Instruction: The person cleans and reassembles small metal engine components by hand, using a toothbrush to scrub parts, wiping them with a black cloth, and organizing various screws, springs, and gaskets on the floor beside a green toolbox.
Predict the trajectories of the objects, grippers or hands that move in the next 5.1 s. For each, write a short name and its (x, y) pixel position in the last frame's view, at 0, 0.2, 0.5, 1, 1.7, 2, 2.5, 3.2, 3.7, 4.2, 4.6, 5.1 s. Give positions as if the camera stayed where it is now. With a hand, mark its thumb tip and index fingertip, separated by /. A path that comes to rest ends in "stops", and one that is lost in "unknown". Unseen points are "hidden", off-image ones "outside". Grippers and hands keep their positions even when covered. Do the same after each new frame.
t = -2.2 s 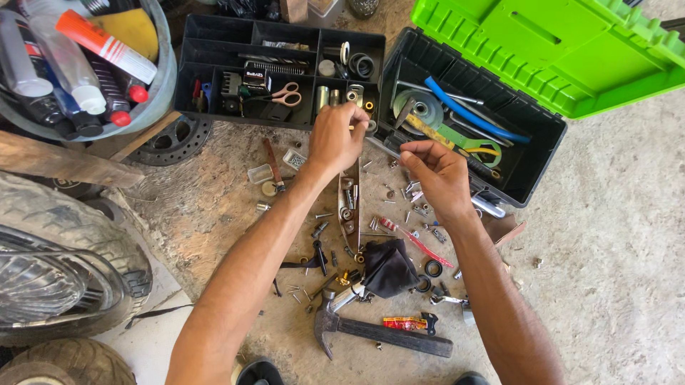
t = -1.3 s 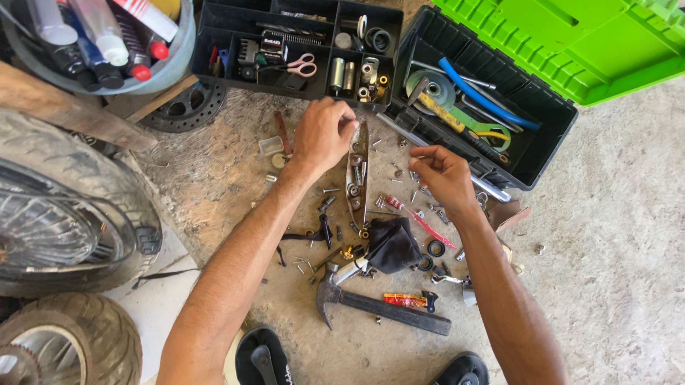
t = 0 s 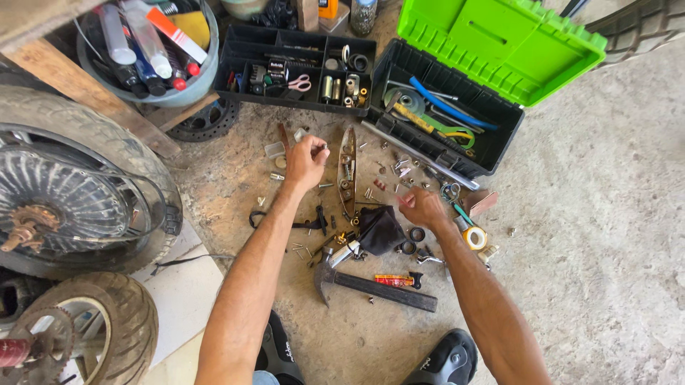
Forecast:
red and clear toothbrush: (405, 200) (404, 159) (421, 115) (458, 112) (398, 102) (385, 116) (411, 117) (402, 121) (441, 102) (406, 113) (414, 115) (389, 113)
threaded metal part resembling a spark plug: (320, 148) (331, 128) (347, 106) (406, 104) (361, 93) (354, 93) (358, 72) (360, 94) (373, 88) (363, 89) (364, 76) (357, 86)
left hand: (327, 151)/(323, 146) (341, 131)/(335, 127) (355, 103)/(346, 100) (395, 115)/(390, 106) (365, 97)/(364, 76) (356, 97)/(358, 86) (344, 85)/(358, 87) (346, 88)/(361, 129) (352, 91)/(374, 128) (365, 103)/(363, 96) (352, 96)/(358, 94) (358, 100)/(356, 91)
right hand: (402, 206)/(407, 201) (404, 167)/(414, 163) (399, 111)/(399, 120) (431, 107)/(422, 93) (398, 120)/(385, 106) (383, 125)/(377, 106) (407, 131)/(400, 118) (407, 124)/(392, 126) (446, 112)/(418, 125) (415, 122)/(398, 133) (418, 121)/(410, 133) (402, 120)/(387, 130)

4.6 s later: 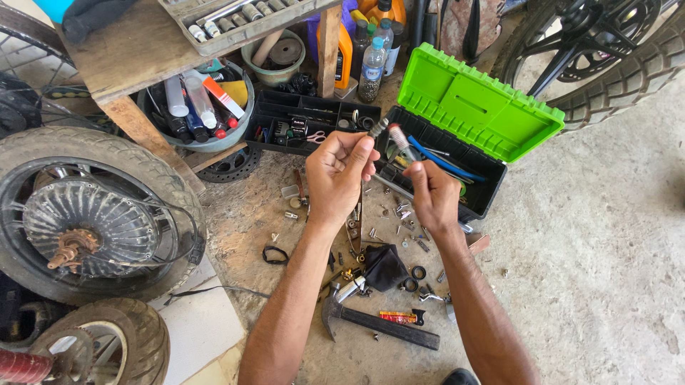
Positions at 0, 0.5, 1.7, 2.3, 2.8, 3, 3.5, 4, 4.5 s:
red and clear toothbrush: (412, 160) (396, 160) (448, 156) (413, 163) (411, 176) (406, 204) (401, 233) (401, 243) (401, 243)
black cloth: (383, 266) (383, 266) (383, 266) (383, 266) (383, 266) (383, 266) (383, 266) (387, 273) (400, 201)
threaded metal part resembling a spark plug: (377, 129) (372, 135) (368, 143) (373, 137) (353, 126) (357, 142) (356, 159) (397, 109) (386, 119)
left hand: (368, 142)/(372, 142) (373, 144)/(371, 138) (354, 148)/(369, 174) (376, 146)/(364, 152) (344, 135)/(349, 140) (352, 145)/(348, 142) (351, 164)/(353, 154) (389, 112)/(394, 107) (380, 128)/(382, 115)
right hand: (415, 164)/(409, 174) (404, 160)/(392, 169) (442, 153)/(429, 163) (412, 158)/(394, 175) (415, 177)/(408, 184) (407, 211)/(407, 207) (392, 233)/(400, 224) (388, 279)/(397, 256) (414, 197)/(412, 178)

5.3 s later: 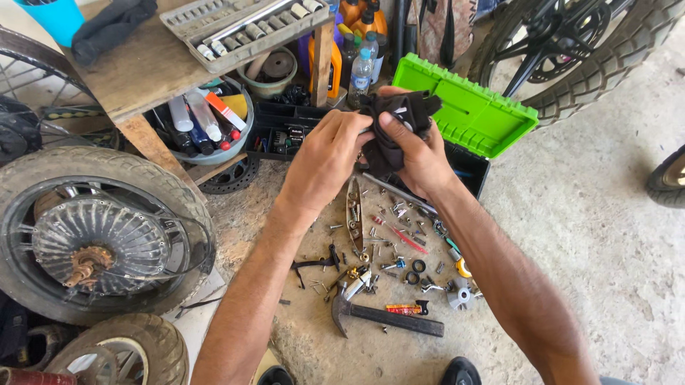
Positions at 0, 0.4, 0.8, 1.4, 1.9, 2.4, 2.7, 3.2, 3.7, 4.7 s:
black cloth: (396, 128) (414, 139) (436, 159) (466, 144) (470, 122) (438, 137) (452, 131) (426, 144) (408, 163) (420, 157)
threaded metal part resembling a spark plug: (370, 126) (367, 139) (379, 149) (388, 124) (365, 104) (392, 118) (397, 119) (380, 135) (363, 136) (383, 151)
left hand: (366, 138)/(367, 121) (372, 148)/(358, 144) (373, 141)/(376, 169) (395, 129)/(383, 125) (374, 119)/(365, 121) (387, 135)/(397, 120) (393, 135)/(391, 118) (387, 145)/(387, 137) (368, 147)/(375, 136) (390, 150)/(403, 159)
right hand: (386, 119)/(381, 105) (380, 135)/(381, 118) (394, 146)/(406, 123) (464, 105)/(415, 102) (423, 133)/(427, 102) (419, 151)/(413, 114) (424, 136)/(440, 101) (401, 151)/(405, 121) (390, 175)/(387, 143) (407, 166)/(407, 139)

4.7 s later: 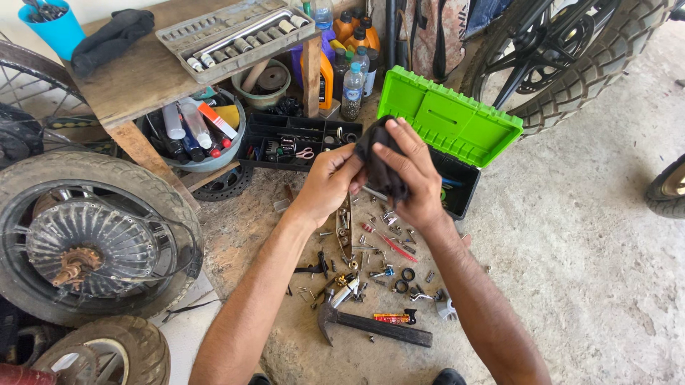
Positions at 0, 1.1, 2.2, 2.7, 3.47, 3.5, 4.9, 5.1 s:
black cloth: (381, 158) (384, 255) (390, 258) stops
threaded metal part resembling a spark plug: (359, 155) (359, 170) (377, 151) (339, 156) (324, 154) (324, 153) hidden hidden
left hand: (365, 154)/(378, 163) (354, 174)/(364, 168) (371, 161)/(369, 150) (332, 161)/(333, 150) (316, 158)/(317, 152) (316, 158)/(317, 152) (318, 154)/(313, 149) (331, 174)/(325, 161)
right hand: (380, 169)/(376, 142) (375, 265)/(382, 241) (393, 146)/(388, 142) (351, 158)/(348, 155) (335, 156)/(334, 150) (334, 155)/(335, 149) (366, 171)/(366, 162) (374, 184)/(372, 175)

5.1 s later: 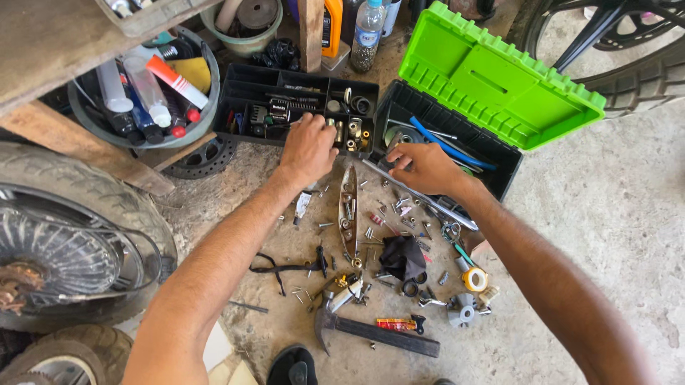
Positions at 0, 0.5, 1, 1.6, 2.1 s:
black cloth: (402, 257) (402, 257) (402, 257) (399, 251) (396, 244)
left hand: (336, 153)/(330, 136) (338, 208)/(344, 191) (344, 211)/(349, 197) (340, 210)/(332, 204) (344, 204)/(331, 196)
right hand: (394, 173)/(392, 160) (387, 213)/(386, 200) (397, 218)/(395, 208) (416, 258)/(398, 231) (406, 246)/(408, 229)

